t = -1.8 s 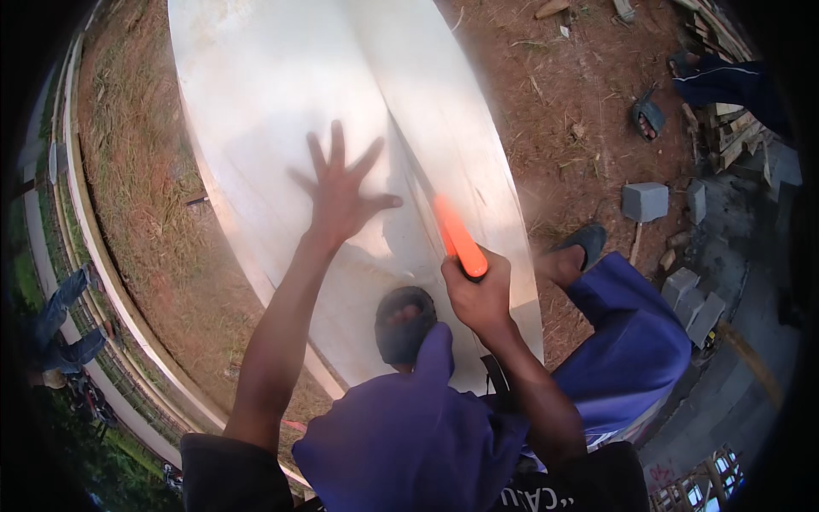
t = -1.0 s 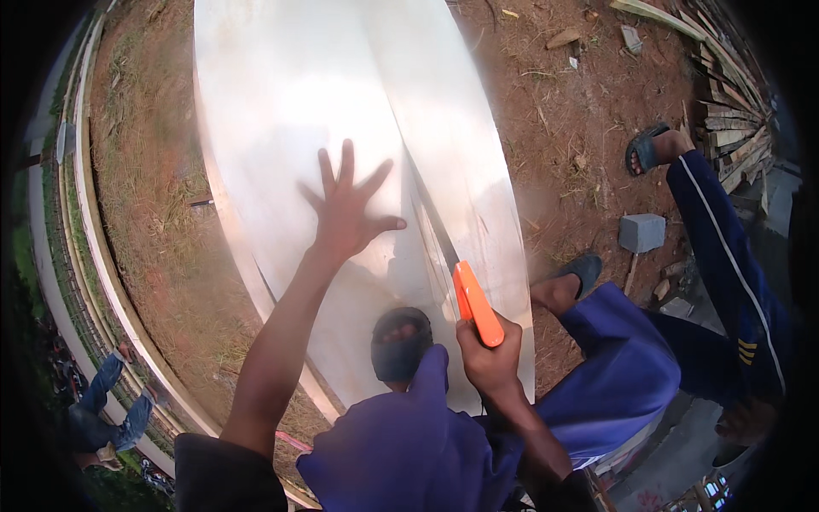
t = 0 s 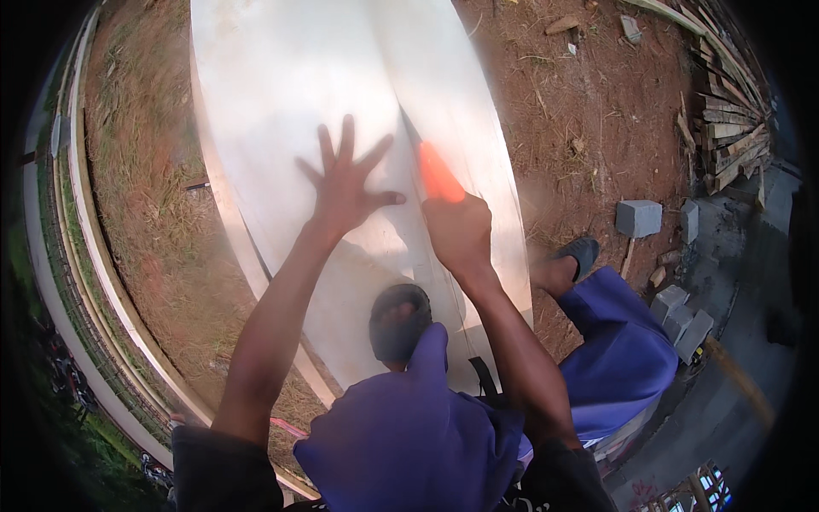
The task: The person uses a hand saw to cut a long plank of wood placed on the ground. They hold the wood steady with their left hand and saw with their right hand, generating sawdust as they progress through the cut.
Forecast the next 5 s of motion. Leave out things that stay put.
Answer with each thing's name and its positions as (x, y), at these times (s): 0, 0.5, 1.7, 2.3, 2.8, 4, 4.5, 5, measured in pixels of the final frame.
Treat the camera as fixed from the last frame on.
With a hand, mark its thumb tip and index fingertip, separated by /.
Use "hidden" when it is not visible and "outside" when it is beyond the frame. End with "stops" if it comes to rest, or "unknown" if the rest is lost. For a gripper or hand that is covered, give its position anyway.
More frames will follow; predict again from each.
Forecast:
hand saw with orange handle: (430, 157) (427, 149) (455, 232) (472, 296) (457, 263) (424, 186) (426, 178) (426, 178)
right hand: (430, 206)/(437, 219) (424, 210)/(432, 224) (452, 285)/(457, 296) (472, 348)/(474, 356) (454, 320)/(459, 328) (410, 243)/(425, 221) (582, 194)/(587, 199) (626, 207)/(633, 231)

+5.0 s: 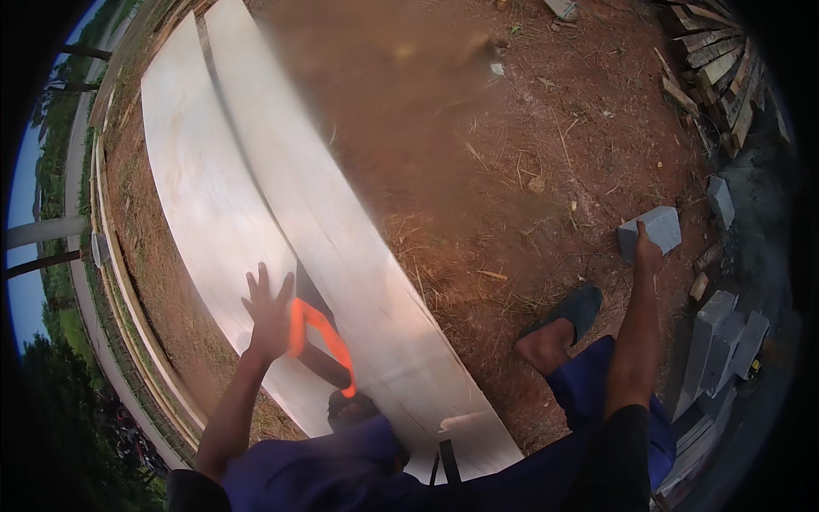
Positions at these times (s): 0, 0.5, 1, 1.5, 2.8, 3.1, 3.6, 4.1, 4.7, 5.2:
hand saw with orange handle: (307, 315) (307, 315) (307, 315) (307, 315) (307, 315) (307, 315) (303, 315) (378, 435) (385, 454) (384, 443)
gray concrete block: (650, 234) (615, 213) (382, 123) (362, 123) (347, 110) (340, 101) (318, 117) stops
left hand: (298, 313)/(287, 274) (307, 311)/(296, 277) (321, 304)/(304, 274) (326, 309)/(308, 275) (328, 308)/(307, 276) (332, 306)/(313, 273) (325, 298)/(304, 267) stops
right hand: (635, 225)/(654, 248) (618, 200)/(630, 208) (381, 102)/(407, 110) (354, 97)/(373, 110) (333, 88)/(352, 95) (324, 95)/(344, 90) (303, 353)/(332, 307) (396, 486)/(409, 454) (403, 502)/(414, 482) (403, 488)/(409, 473)

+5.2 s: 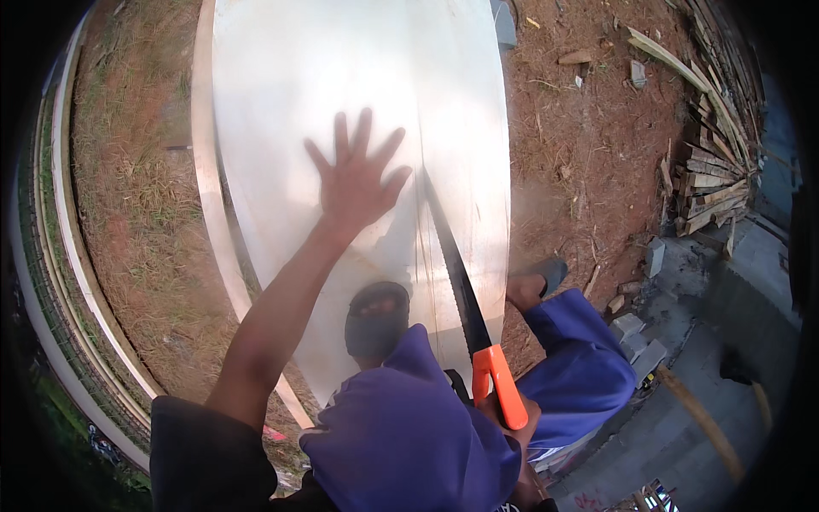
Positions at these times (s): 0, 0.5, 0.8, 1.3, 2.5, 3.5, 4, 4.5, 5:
hand saw with orange handle: (477, 337) (469, 299) (453, 244) (468, 300) (489, 345) (468, 290) (478, 305) (478, 305) (426, 317)
left hand: (405, 167)/(399, 131) (404, 169)/(397, 133) (407, 174)/(402, 137) (407, 168)/(402, 130) (399, 162)/(394, 131) (396, 260)/(352, 191) (389, 258)/(344, 183) (397, 261)/(369, 194) (397, 229)/(383, 189)
right hand: (479, 389)/(480, 374) (472, 357)/(470, 344) (448, 293)/(450, 299) (467, 349)/(464, 350) (491, 401)/(493, 407) (460, 336)/(463, 314) (456, 453)/(457, 430) (506, 345)/(531, 304) (403, 380)/(431, 330)

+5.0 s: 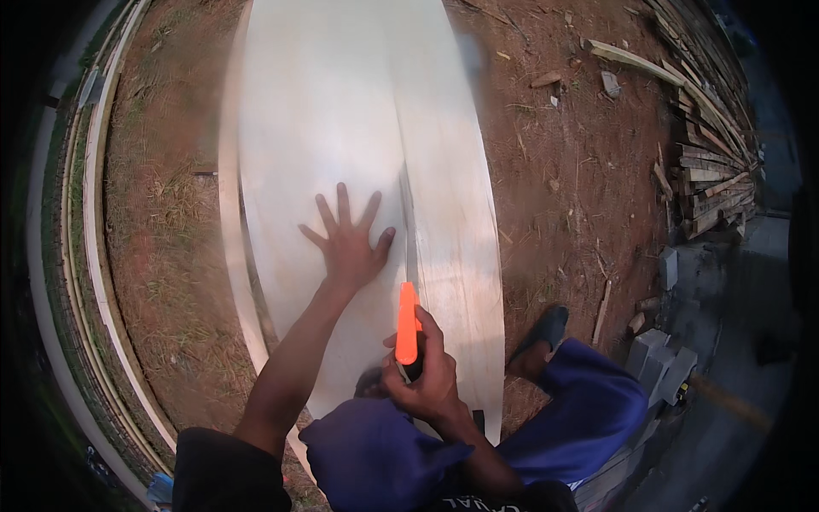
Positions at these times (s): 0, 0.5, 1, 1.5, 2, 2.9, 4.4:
hand saw with orange handle: (408, 292) (467, 361) (466, 337) (456, 299) (444, 259) (434, 217) (455, 325)
right hand: (386, 361)/(415, 308) (474, 419)/(479, 414) (476, 393)/(475, 373) (467, 354)/(467, 363) (447, 307)/(447, 312) (441, 257)/(439, 269) (466, 375)/(462, 382)

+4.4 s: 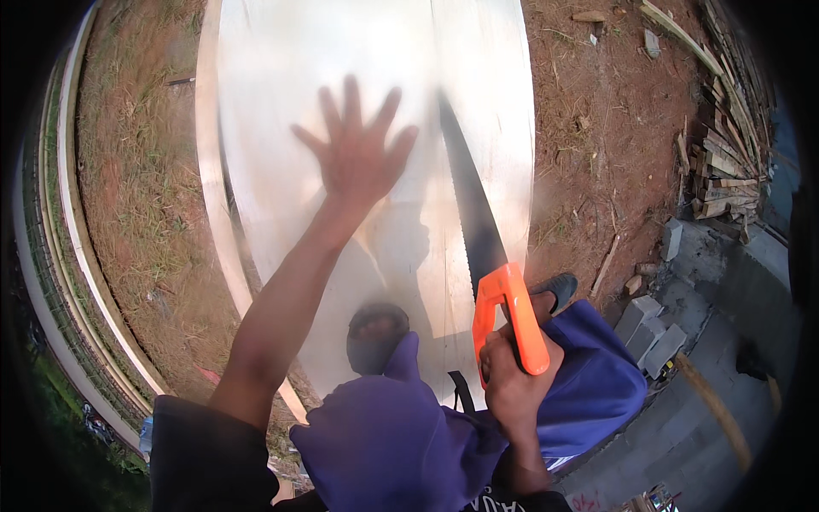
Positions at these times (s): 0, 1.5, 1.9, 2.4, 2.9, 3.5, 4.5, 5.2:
hand saw with orange handle: (490, 262) (504, 318) (472, 146) (470, 114) (477, 102) (466, 128) (470, 110) (483, 240)
right hand: (495, 327)/(490, 334) (500, 382)/(501, 357) (470, 199)/(469, 221) (467, 160)/(470, 177) (472, 145)/(476, 162) (465, 199)/(466, 212) (462, 149)/(466, 167) (481, 304)/(479, 283)

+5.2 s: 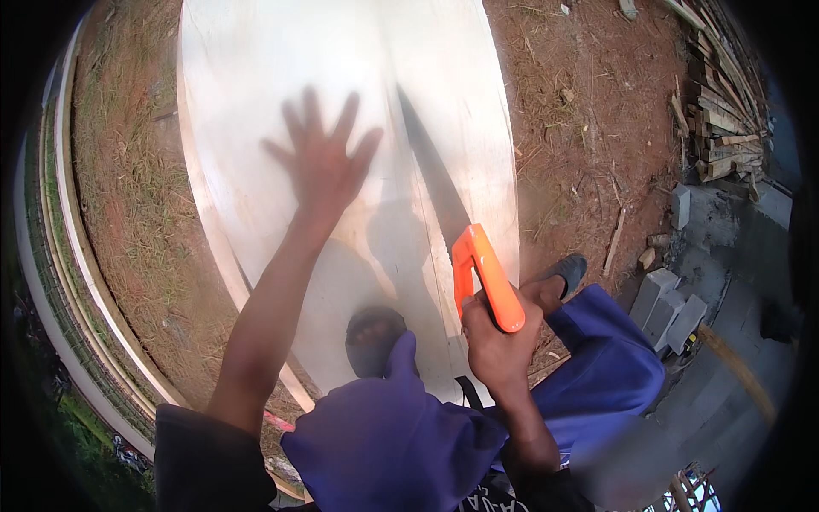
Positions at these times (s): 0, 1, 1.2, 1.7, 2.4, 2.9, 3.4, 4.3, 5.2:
hand saw with orange handle: (463, 233) (438, 148) (482, 345) (476, 347) (455, 245) (470, 298) (483, 341) (465, 284) (438, 133)
right hand: (467, 300)/(464, 279) (440, 211)/(438, 214) (492, 416)/(499, 379) (478, 410)/(493, 367) (454, 300)/(452, 287) (471, 355)/(474, 331) (486, 405)/(492, 379) (454, 323)/(462, 290) (435, 210)/(437, 213)

